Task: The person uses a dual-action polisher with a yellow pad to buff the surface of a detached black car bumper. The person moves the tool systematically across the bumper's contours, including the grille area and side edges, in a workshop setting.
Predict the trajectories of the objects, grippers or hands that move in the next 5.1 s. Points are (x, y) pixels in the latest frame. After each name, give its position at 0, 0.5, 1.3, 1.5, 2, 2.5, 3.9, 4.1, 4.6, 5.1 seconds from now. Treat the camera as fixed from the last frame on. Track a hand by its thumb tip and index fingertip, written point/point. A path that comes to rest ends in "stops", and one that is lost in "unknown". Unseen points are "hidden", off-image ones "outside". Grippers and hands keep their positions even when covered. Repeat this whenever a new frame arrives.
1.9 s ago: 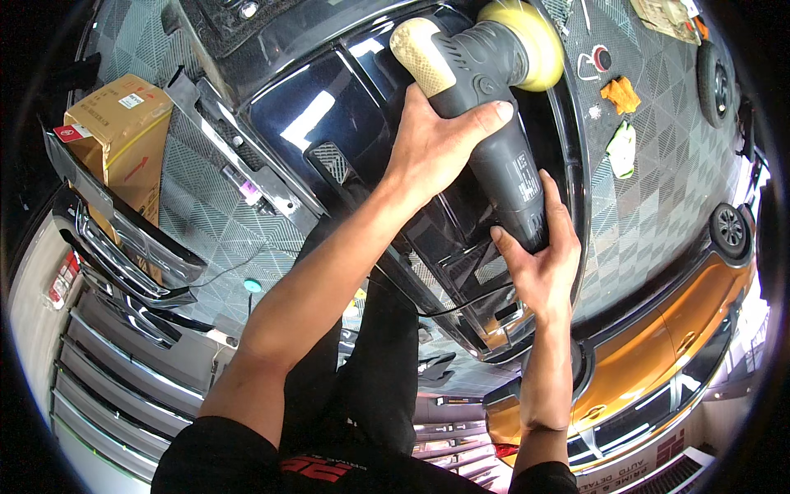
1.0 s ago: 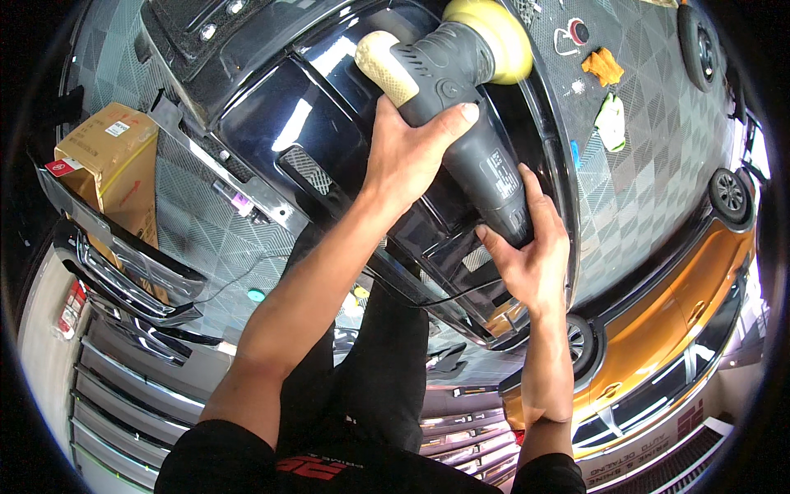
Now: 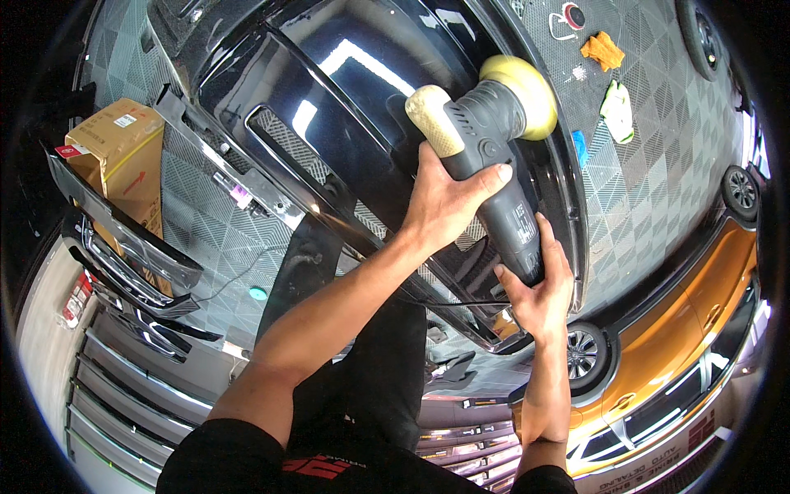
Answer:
dark grey polisher with yellow pad: (494, 158) (468, 127) (507, 179) (507, 179) (518, 194) (492, 132) (550, 246) (549, 248) (545, 201) (515, 136)
left hand: (505, 171)/(466, 142) (487, 139)/(458, 110) (523, 193)/(478, 169) (520, 195)/(473, 167) (527, 213)/(471, 156) (509, 152)/(454, 121) (549, 283)/(499, 222) (549, 284)/(498, 224) (541, 246)/(470, 178) (517, 174)/(433, 119)
right hand: (505, 272)/(540, 214) (494, 252)/(529, 190) (517, 281)/(550, 230) (517, 280)/(548, 230) (514, 285)/(551, 238) (505, 249)/(542, 194) (532, 322)/(565, 283) (533, 322)/(568, 285) (529, 298)/(569, 254) (520, 263)/(562, 206)

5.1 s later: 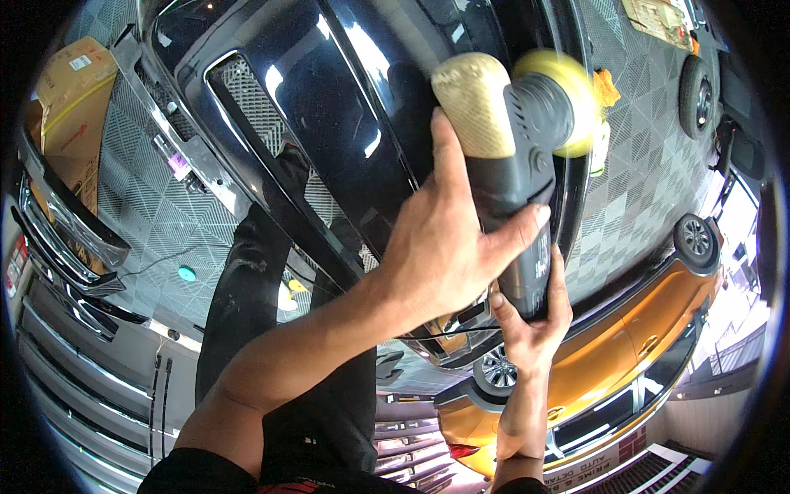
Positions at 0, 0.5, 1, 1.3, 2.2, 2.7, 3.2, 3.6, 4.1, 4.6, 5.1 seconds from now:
dark grey polisher with yellow pad: (528, 163) (526, 219) (520, 164) (510, 81) (521, 169) (519, 223) (517, 249) (517, 264) (507, 243) (515, 281) (519, 296)
left hand: (536, 216)/(438, 120) (522, 268)/(456, 180) (533, 217)/(435, 130) (534, 127)/(411, 50) (532, 214)/(435, 129) (531, 271)/(454, 194) (527, 293)/(467, 219) (526, 305)/(470, 236) (525, 285)/(472, 211) (523, 318)/(472, 259) (519, 333)/(477, 280)
right hand: (494, 298)/(552, 246) (495, 327)/(548, 281) (494, 301)/(553, 246) (493, 257)/(561, 186) unknown

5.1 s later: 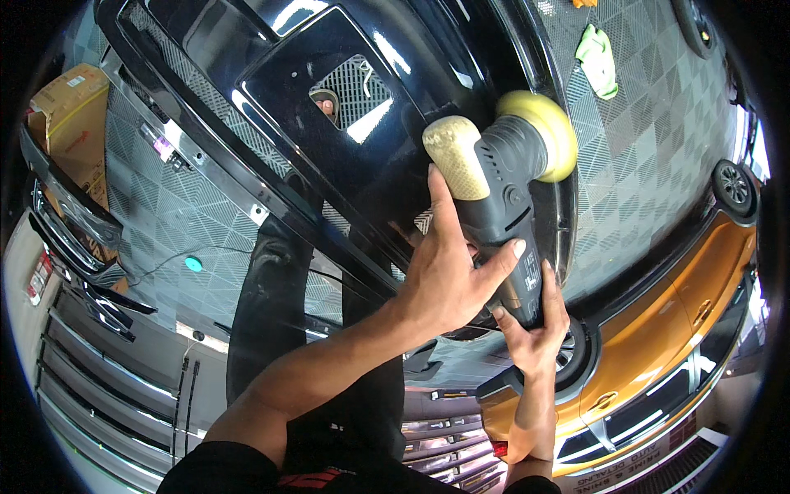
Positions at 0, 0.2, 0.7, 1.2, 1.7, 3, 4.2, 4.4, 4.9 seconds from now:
dark grey polisher with yellow pad: (511, 198) (514, 212) (501, 182) (495, 163) (492, 161) (463, 115) (499, 210) (502, 218) (488, 184)
left hand: (515, 248)/(432, 172) (516, 261)/(441, 188) (508, 226)/(427, 155) (488, 176)/(434, 137) (486, 169)/(431, 134) (433, 77)/(356, 28) (490, 211)/(432, 139) (494, 223)/(439, 151) (480, 188)/(405, 114)
right hand: (498, 312)/(546, 259) (504, 323)/(549, 271) (498, 304)/(545, 247) (488, 292)/(541, 233) (488, 291)/(539, 233) (465, 262)/(518, 196) (484, 306)/(527, 262) (487, 311)/(529, 270) (487, 291)/(530, 240)

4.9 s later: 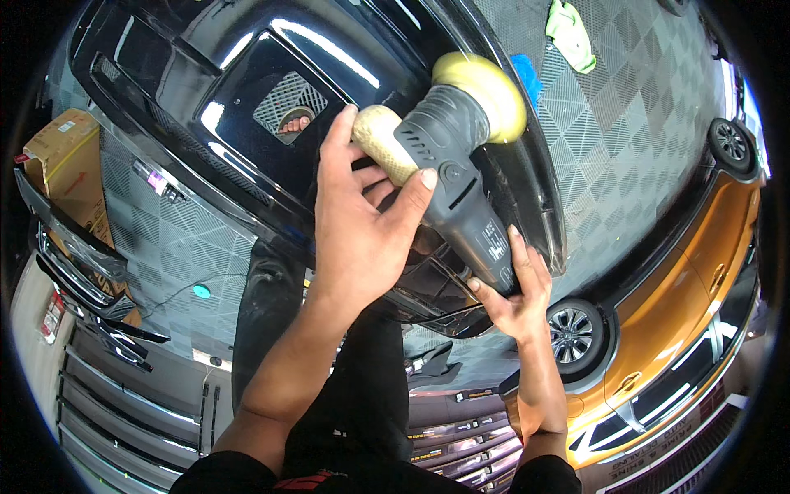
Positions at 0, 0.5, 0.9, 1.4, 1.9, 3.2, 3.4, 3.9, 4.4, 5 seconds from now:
dark grey polisher with yellow pad: (451, 173) (434, 149) (457, 176) (483, 206) (502, 228) (516, 262) (516, 259) (511, 244) (504, 233) (487, 203)
left hand: (431, 178)/(350, 118) (406, 146)/(321, 91) (434, 180)/(352, 117) (466, 223)/(392, 159) (482, 248)/(425, 181) (510, 298)/(467, 233) (507, 294)/(462, 229) (497, 284)/(447, 210) (492, 270)/(431, 190) (468, 234)/(398, 152)
right hand: (474, 285)/(510, 226) (463, 269)/(501, 201) (477, 283)/(513, 222) (485, 295)/(525, 244) (494, 303)/(532, 260) (504, 325)/(541, 289) (503, 322)/(541, 284) (499, 314)/(538, 272) (493, 309)/(535, 263) (482, 296)/(527, 242)

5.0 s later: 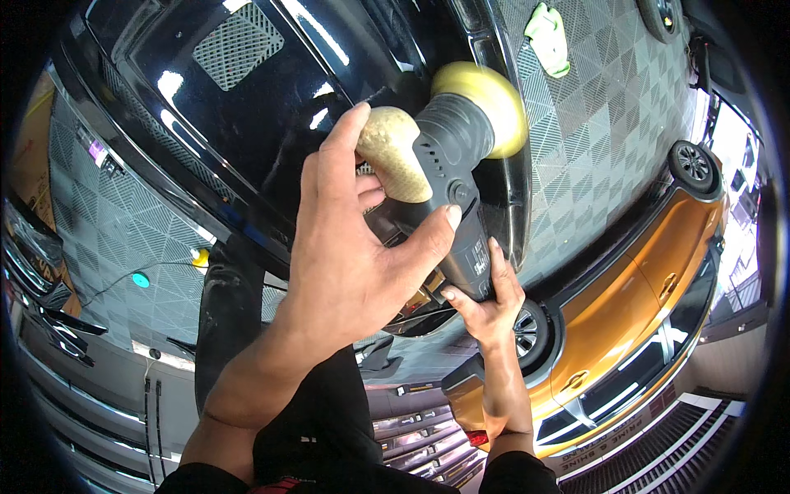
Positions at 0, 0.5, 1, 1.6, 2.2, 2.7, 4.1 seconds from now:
dark grey polisher with yellow pad: (454, 188) (464, 220) (445, 183) (469, 241) (475, 265) (471, 253) (478, 259)
left hand: (438, 219)/(361, 113) (457, 250)/(386, 151) (434, 198)/(352, 112) (468, 270)/(408, 194) (473, 293)/(427, 226) (471, 279)/(414, 211) (476, 292)/(431, 215)
right hand: (437, 293)/(492, 236) (444, 313)/(495, 265) (436, 295)/(489, 237) (456, 319)/(499, 277) (464, 333)/(501, 298) (462, 324)/(502, 283) (460, 324)/(499, 285)

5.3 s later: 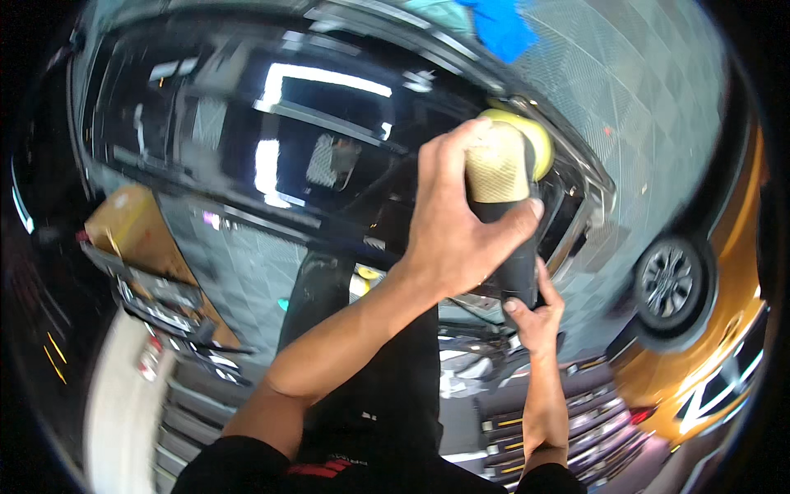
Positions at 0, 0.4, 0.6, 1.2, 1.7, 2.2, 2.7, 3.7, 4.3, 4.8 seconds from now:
dark grey polisher with yellow pad: (516, 210) (522, 261) (521, 275) (503, 231) (475, 149) (494, 152) (522, 175) (516, 174) (505, 173) (481, 253)
left hand: (525, 211)/(477, 128) (571, 242)/(592, 211) (574, 252)/(593, 227) (525, 281)/(544, 276) (466, 215)/(482, 218) (481, 214)/(498, 219) (505, 226)/(519, 230) (500, 222)/(517, 228) (496, 226)/(512, 227) (516, 251)/(537, 233)
right hand: (503, 299)/(532, 252) (497, 321)/(470, 289) (506, 330)/(475, 292) (415, 285)/(414, 244) (363, 160)/(369, 95) (385, 131)/(395, 101) (463, 164)/(458, 133) (458, 166)/(448, 134) (431, 184)/(426, 134) (392, 306)/(398, 259)

